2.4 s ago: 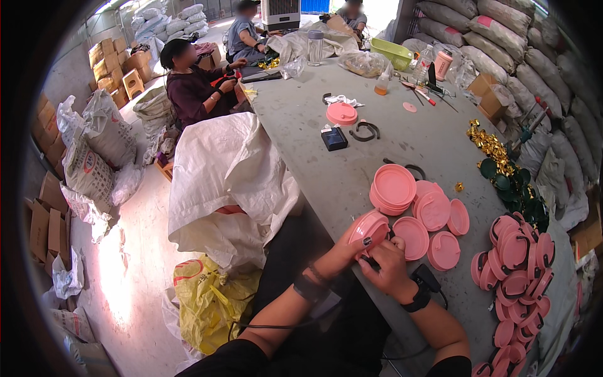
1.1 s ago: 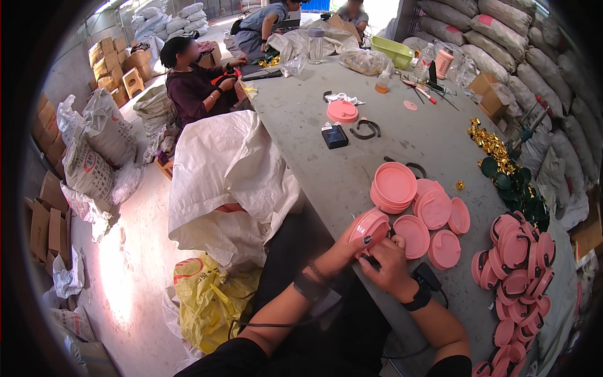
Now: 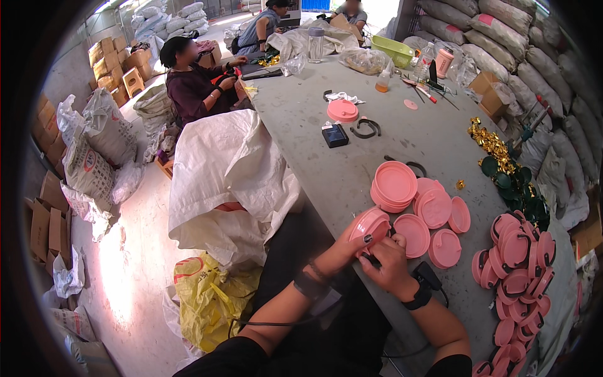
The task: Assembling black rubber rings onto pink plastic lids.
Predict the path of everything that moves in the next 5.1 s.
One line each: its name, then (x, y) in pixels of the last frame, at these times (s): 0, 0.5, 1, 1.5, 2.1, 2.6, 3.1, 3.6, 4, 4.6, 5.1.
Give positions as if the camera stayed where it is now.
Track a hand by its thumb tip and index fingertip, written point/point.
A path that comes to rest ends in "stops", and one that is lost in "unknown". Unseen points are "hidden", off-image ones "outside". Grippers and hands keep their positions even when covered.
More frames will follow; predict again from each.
pink lid with black handle: (370, 228) (370, 228) (369, 228) (370, 228) (370, 228) (370, 227) (369, 226) (367, 226) (359, 237) (354, 252) (360, 262)
right hand: (361, 261)/(367, 255) (362, 262)/(365, 254) (362, 262)/(365, 253) (362, 260)/(365, 254) (362, 259)/(366, 254) (362, 261)/(365, 254) (365, 257)/(366, 252) (360, 258)/(367, 245) (355, 266)/(371, 264) (352, 278)/(370, 276) (360, 300)/(376, 294)

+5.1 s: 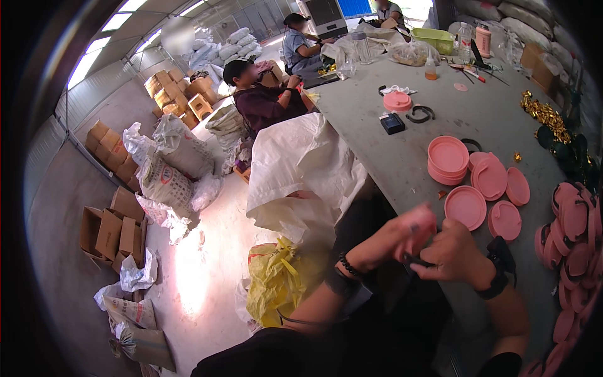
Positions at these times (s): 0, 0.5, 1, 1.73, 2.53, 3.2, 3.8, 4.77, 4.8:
pink lid with black handle: (416, 229) (416, 267) (319, 216) (292, 188) hidden hidden hidden hidden hidden
left hand: (421, 228)/(430, 210) (418, 253)/(431, 262) (305, 206)/(321, 201) (272, 186)/(279, 176) (270, 201)/(273, 196) (294, 206)/(290, 202) (304, 198)/(297, 197) (368, 228)/(349, 202) (367, 228)/(349, 203)
right hand: (416, 269)/(433, 263) (409, 286)/(409, 246) (406, 260)/(406, 224) (406, 259)/(403, 236) (408, 258)/(405, 246) (409, 259)/(407, 248) unknown

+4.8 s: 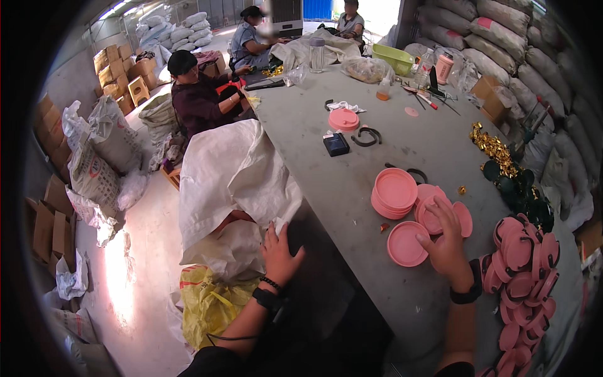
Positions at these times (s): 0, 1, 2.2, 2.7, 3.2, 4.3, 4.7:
left hand: (303, 251)/(284, 224) (403, 269)/(411, 235) (402, 269)/(404, 247) (401, 269)/(405, 246) (393, 264)/(396, 242) (384, 251)/(391, 232) (385, 249)/(391, 232)
right hand: (418, 239)/(424, 215) (408, 246)/(413, 224) (427, 235)/(432, 227) (427, 235)/(432, 228) (418, 230)/(427, 225) (415, 224)/(424, 213) (415, 223)/(424, 211)

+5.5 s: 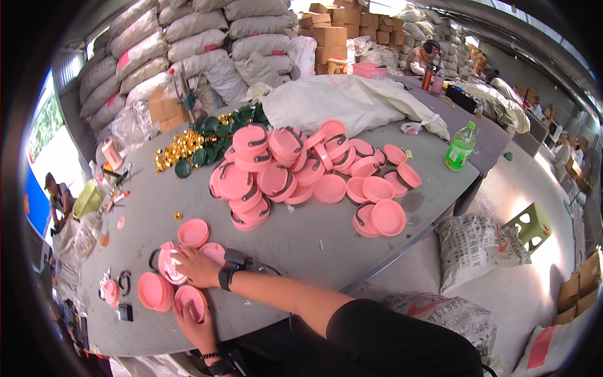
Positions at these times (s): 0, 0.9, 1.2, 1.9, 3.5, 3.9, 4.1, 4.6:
plain pink plastic lid: (190, 303) (191, 307) (197, 310) (201, 301) stops
left hand: (204, 312)/(189, 303) (209, 316)/(191, 308) (217, 318)/(197, 310) (220, 309)/(200, 302) stops
right hand: (187, 278)/(178, 267) (191, 279)/(182, 273) (194, 284)/(189, 277) (201, 276)/(195, 270) stops

